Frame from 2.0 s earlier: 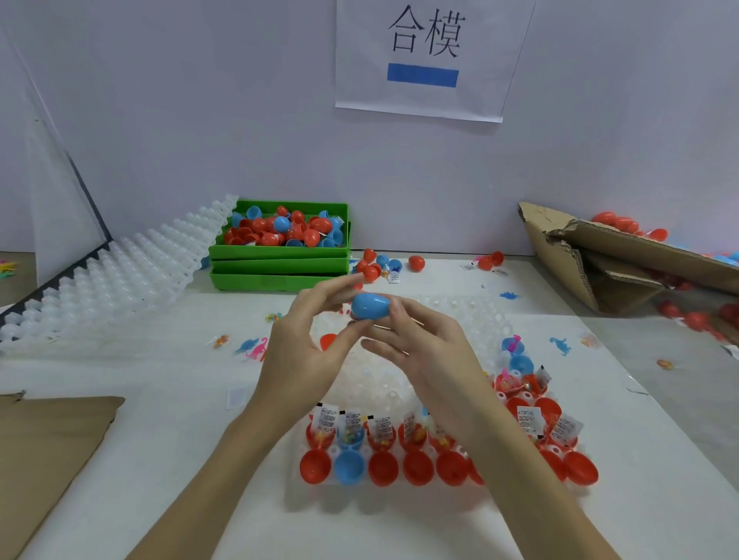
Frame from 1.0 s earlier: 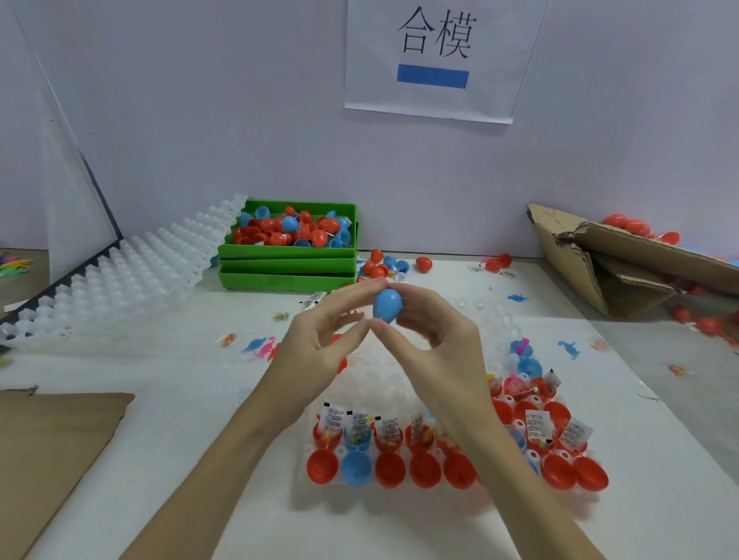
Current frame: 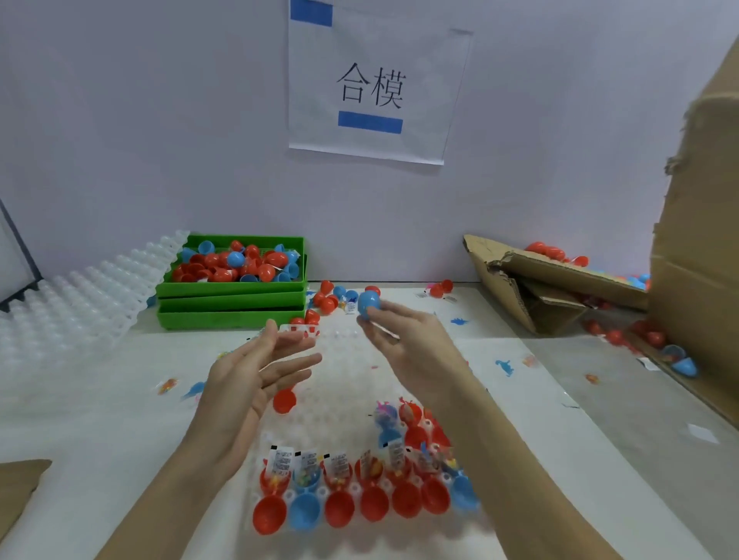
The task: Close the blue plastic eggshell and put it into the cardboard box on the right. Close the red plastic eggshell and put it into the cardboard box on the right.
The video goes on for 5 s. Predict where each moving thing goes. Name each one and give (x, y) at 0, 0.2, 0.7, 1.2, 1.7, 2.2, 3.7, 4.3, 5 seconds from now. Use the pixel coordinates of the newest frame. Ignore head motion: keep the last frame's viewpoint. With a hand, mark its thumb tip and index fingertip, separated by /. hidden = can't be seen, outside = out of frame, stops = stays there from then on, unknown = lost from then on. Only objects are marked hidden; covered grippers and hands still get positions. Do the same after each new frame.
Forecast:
blue plastic eggshell: (368, 304) (490, 213) hidden hidden hidden hidden hidden hidden hidden
blue plastic eggshell: (466, 381) (466, 381) (466, 381) (458, 351) (290, 273) hidden hidden hidden hidden
blue plastic eggshell: (388, 427) (388, 427) (388, 427) (388, 427) (388, 427) (388, 427) (388, 427) (389, 426) (342, 380)
left hand: (272, 325)/(302, 338) (273, 325)/(305, 350) (281, 329)/(306, 359) (296, 333)/(316, 364) (267, 338)/(289, 360) (267, 341)/(271, 347) (283, 352)/(293, 355) (284, 355)/(297, 362) (358, 411)/(335, 350)
right hand: (363, 311)/(361, 301) (473, 212)/(460, 214) (454, 349)/(445, 349) (454, 336)/(452, 334) (307, 270)/(321, 271) (352, 318)/(342, 323) (371, 364)/(353, 368) (385, 398)/(380, 403) (354, 357)/(358, 366)

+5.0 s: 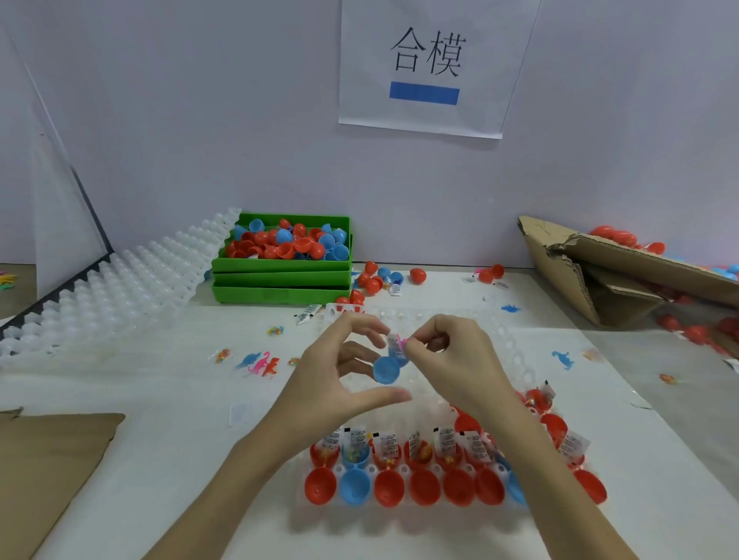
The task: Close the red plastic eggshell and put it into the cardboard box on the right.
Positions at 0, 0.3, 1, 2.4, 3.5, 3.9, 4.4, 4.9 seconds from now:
blue plastic eggshell: (390, 361) (374, 344) (368, 347) (361, 336) (365, 337) (368, 336) (370, 334) (366, 342)
left hand: (409, 394)/(385, 330) (381, 356)/(379, 323) (379, 350)/(381, 330) (368, 336)/(364, 322) (370, 343)/(367, 336) (372, 344)/(374, 319) (375, 347)/(374, 314) (368, 348)/(372, 341)
right hand: (403, 339)/(407, 348) (408, 328)/(391, 338) (385, 333)/(390, 343) (382, 330)/(368, 321) (378, 321)/(377, 320) (383, 318)/(382, 317) (383, 317)/(377, 317) (378, 324)/(374, 322)

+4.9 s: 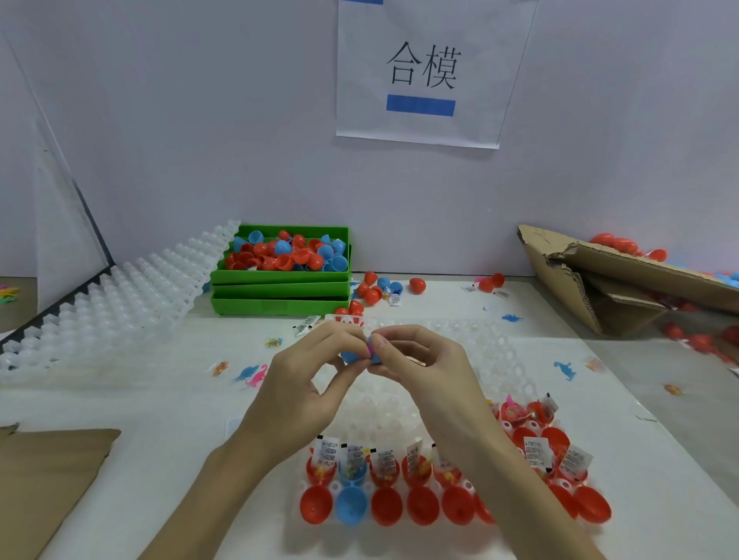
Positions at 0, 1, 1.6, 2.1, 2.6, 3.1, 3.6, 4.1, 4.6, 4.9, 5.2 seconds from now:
blue plastic eggshell: (363, 356) (362, 344) (361, 342) (369, 340) (363, 343) (358, 342) (358, 345) (357, 338) (468, 243) (607, 241) hidden
left hand: (365, 361)/(369, 354) (366, 358)/(358, 323) (362, 354)/(356, 321) (365, 349)/(375, 314) (371, 343)/(378, 323) (359, 338)/(369, 319) (377, 351)/(369, 329) (373, 349)/(369, 306) (307, 316)/(336, 326) (319, 322)/(342, 341) (331, 331)/(347, 352)
right hand: (374, 337)/(371, 335) (380, 334)/(372, 334) (381, 330)/(371, 335) (382, 331)/(347, 328) (377, 332)/(338, 334) (377, 329)/(336, 328) (371, 330)/(328, 343) (378, 322)/(339, 328) (466, 251)/(451, 249) (501, 257)/(487, 253) (449, 351)/(440, 352)

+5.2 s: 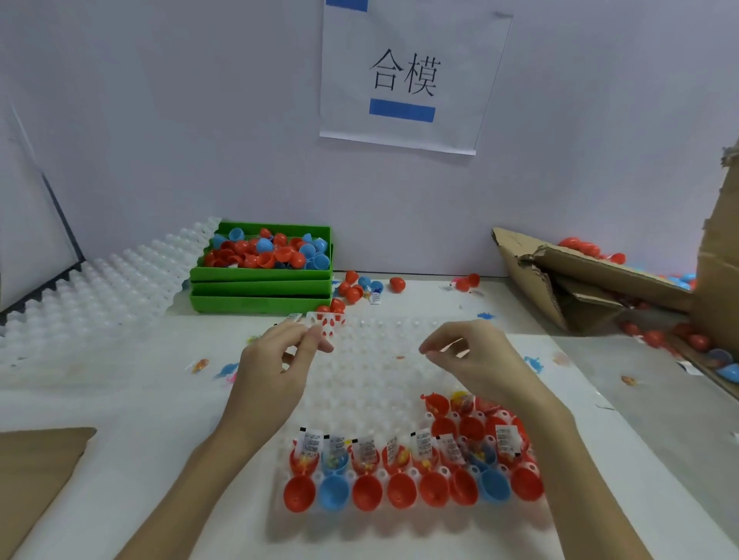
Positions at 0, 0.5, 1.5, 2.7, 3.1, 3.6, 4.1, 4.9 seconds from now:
red plastic eggshell: (440, 416) (439, 416) (433, 381) (223, 333) (226, 333) (232, 337) (237, 334) (330, 368)
left hand: (315, 327)/(329, 348) (315, 330)/(329, 355) (285, 342)/(291, 344) (218, 310)/(222, 314) (224, 309)/(228, 313) (233, 311)/(232, 313) (238, 312)/(238, 313) (334, 350)/(340, 339)
right hand: (427, 347)/(418, 348) (432, 382)/(424, 385) (431, 356)/(433, 359) (233, 415)/(237, 414) (218, 437)/(222, 418) (216, 446)/(230, 430) (269, 360)/(275, 363) (365, 339)/(363, 340)

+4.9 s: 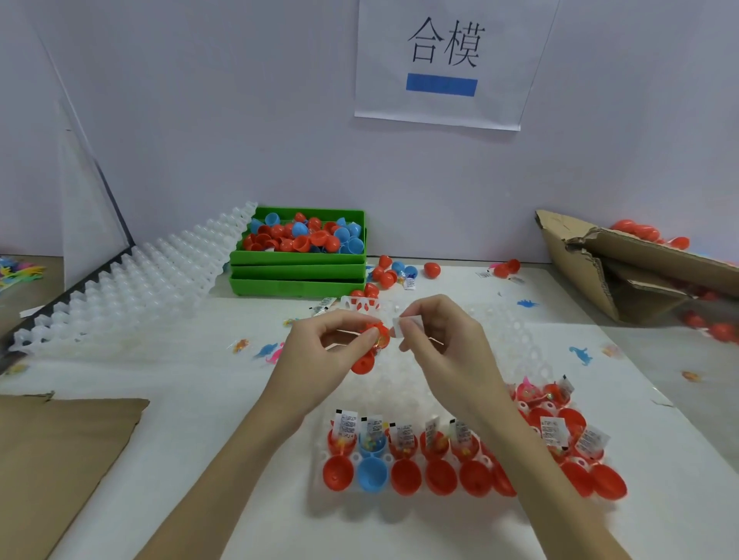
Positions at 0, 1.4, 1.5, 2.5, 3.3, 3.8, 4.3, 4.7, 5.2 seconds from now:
red plastic eggshell: (369, 349) (382, 355) (383, 356) (388, 359) (395, 354) (390, 352) (390, 347) (381, 342) (381, 343)
left hand: (372, 333)/(377, 321) (376, 333)/(378, 334) (377, 334)/(379, 335) (378, 340)/(390, 331) (404, 346)/(401, 330) (396, 342)/(395, 328) (397, 343)/(393, 319) (380, 322)/(386, 312) (381, 320)/(386, 320)
right hand: (403, 322)/(402, 323) (402, 332)/(394, 331) (402, 332)/(395, 333) (402, 329)/(393, 328) (411, 323)/(402, 323) (410, 319)/(403, 314) (410, 334)/(390, 322) (405, 332)/(388, 306) (401, 320)/(383, 309)

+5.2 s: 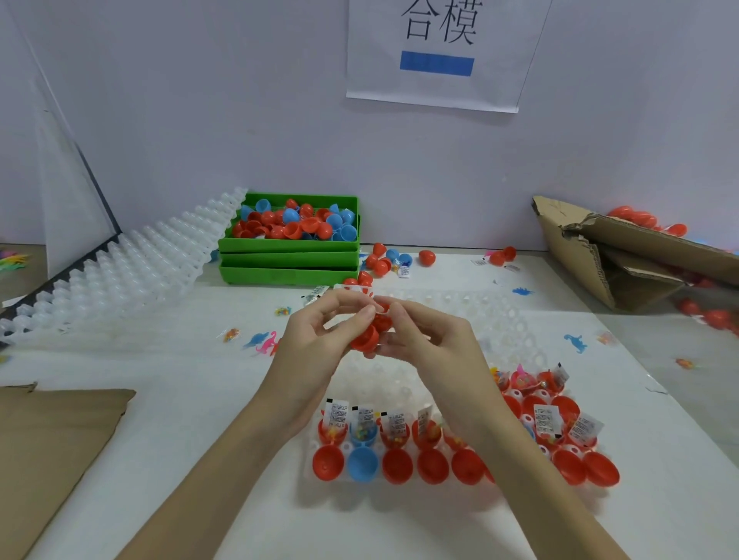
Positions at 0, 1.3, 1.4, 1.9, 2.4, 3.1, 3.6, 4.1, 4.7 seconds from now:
red plastic eggshell: (372, 331) (375, 315) (378, 312) (380, 306) (377, 305) (378, 306) (394, 317) (391, 313) (387, 314)
left hand: (372, 307)/(378, 308) (370, 316)/(373, 307) (376, 316)/(377, 302) (381, 321)/(373, 286) (376, 325)/(370, 281) (378, 326)/(369, 285) (385, 336)/(382, 296) (390, 331)/(391, 280) (391, 332)/(396, 291)
right hand: (393, 307)/(374, 296) (386, 320)/(384, 300) (387, 316)/(387, 298) (395, 309)/(385, 286) (393, 314)/(385, 290) (393, 313)/(385, 286) (374, 323)/(382, 301) (390, 315)/(374, 293) (397, 314)/(365, 291)

